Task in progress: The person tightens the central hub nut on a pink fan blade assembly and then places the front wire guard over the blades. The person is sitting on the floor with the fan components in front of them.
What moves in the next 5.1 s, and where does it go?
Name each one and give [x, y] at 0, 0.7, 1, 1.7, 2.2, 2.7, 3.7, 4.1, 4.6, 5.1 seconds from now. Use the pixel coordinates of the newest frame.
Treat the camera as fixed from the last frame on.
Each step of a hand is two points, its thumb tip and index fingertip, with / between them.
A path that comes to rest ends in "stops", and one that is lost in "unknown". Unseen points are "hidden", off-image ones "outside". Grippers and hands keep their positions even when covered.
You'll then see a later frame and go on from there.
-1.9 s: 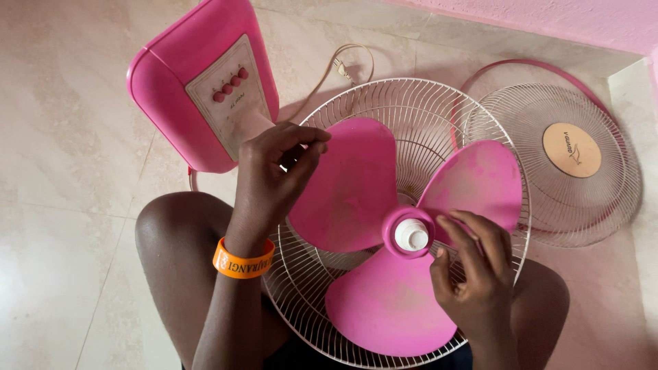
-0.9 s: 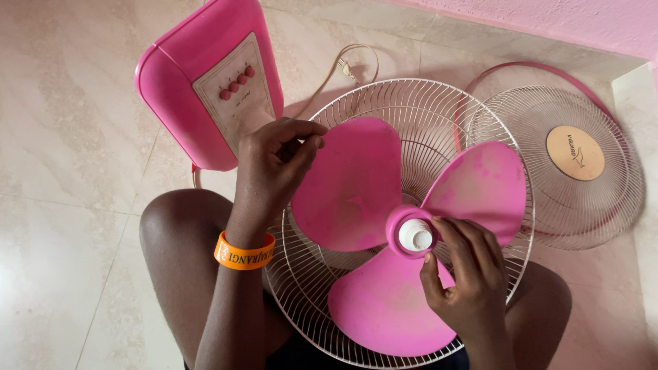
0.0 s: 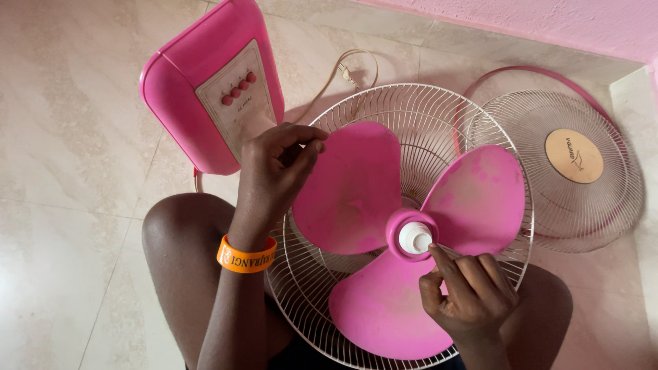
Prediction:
right hand: [446, 267]/[436, 242] [417, 252]/[442, 241] [410, 252]/[438, 240] [418, 260]/[421, 224] [423, 256]/[418, 226] [433, 252]/[424, 224] [413, 257]/[420, 223] [413, 254]/[422, 226] [411, 251]/[431, 227] [427, 262]/[437, 275]

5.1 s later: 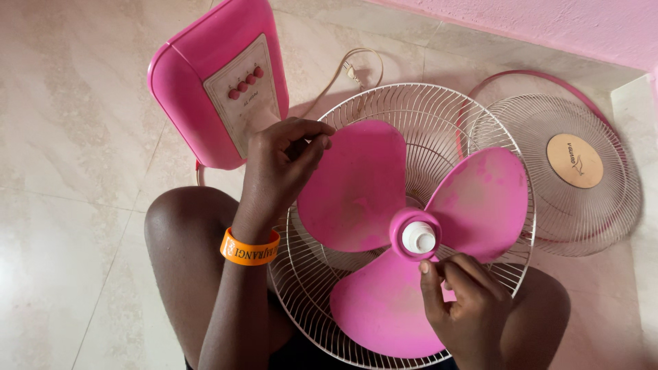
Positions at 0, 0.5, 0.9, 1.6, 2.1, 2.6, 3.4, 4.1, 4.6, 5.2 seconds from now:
right hand: [426, 261]/[435, 275] [420, 255]/[431, 228] [417, 253]/[439, 242] [412, 256]/[433, 223] [405, 254]/[435, 228] [404, 248]/[440, 243] [410, 251]/[433, 228] [417, 260]/[434, 223] [408, 251]/[440, 236] [412, 258]/[432, 226]

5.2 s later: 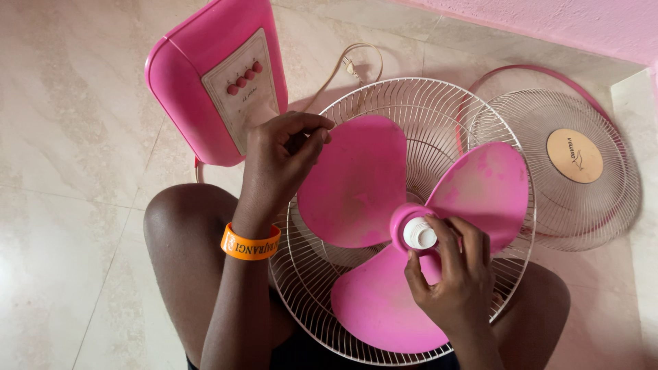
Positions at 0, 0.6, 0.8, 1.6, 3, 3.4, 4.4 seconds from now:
left hand: [322, 133]/[328, 124] [322, 133]/[328, 124] [323, 133]/[328, 124] [324, 132]/[330, 124] [415, 232]/[420, 219] [407, 232]/[413, 219] [393, 226]/[416, 206]
right hand: [413, 251]/[433, 219] [405, 244]/[445, 233] [407, 244]/[444, 232] [417, 252]/[430, 219] [408, 245]/[431, 223] [409, 248]/[437, 225] [418, 250]/[427, 220]

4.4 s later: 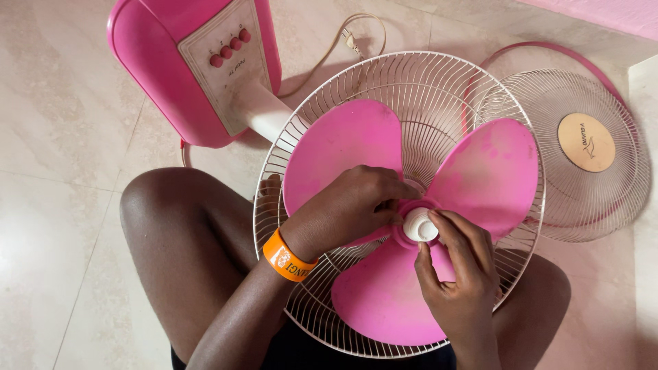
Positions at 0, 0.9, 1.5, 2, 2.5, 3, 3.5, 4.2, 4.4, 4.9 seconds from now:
right hand: [421, 242]/[433, 212] [418, 239]/[438, 217] [425, 242]/[434, 214] [415, 241]/[443, 223] [424, 242]/[438, 215] [423, 246]/[455, 214] [416, 240]/[442, 216] [418, 242]/[457, 215] [409, 240]/[446, 215] [408, 237]/[441, 217]

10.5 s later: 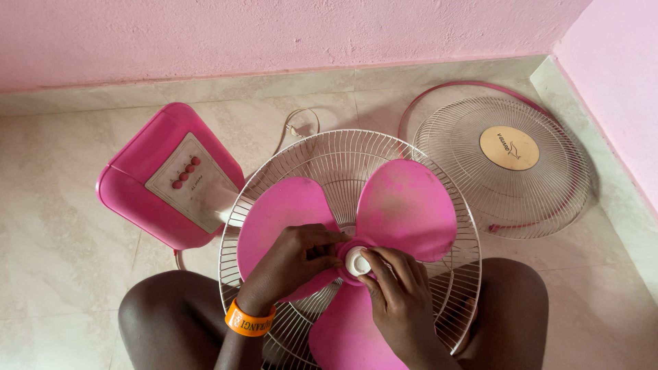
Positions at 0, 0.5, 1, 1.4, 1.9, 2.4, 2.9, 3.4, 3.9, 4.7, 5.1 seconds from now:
right hand: [361, 276]/[367, 249] [368, 276]/[363, 249] [376, 278]/[382, 243] [351, 281]/[378, 260] [362, 279]/[372, 253] [367, 280]/[371, 250] [350, 280]/[374, 252] [359, 279]/[369, 247] [366, 280]/[369, 246] [352, 280]/[377, 253] [364, 284]/[370, 250]

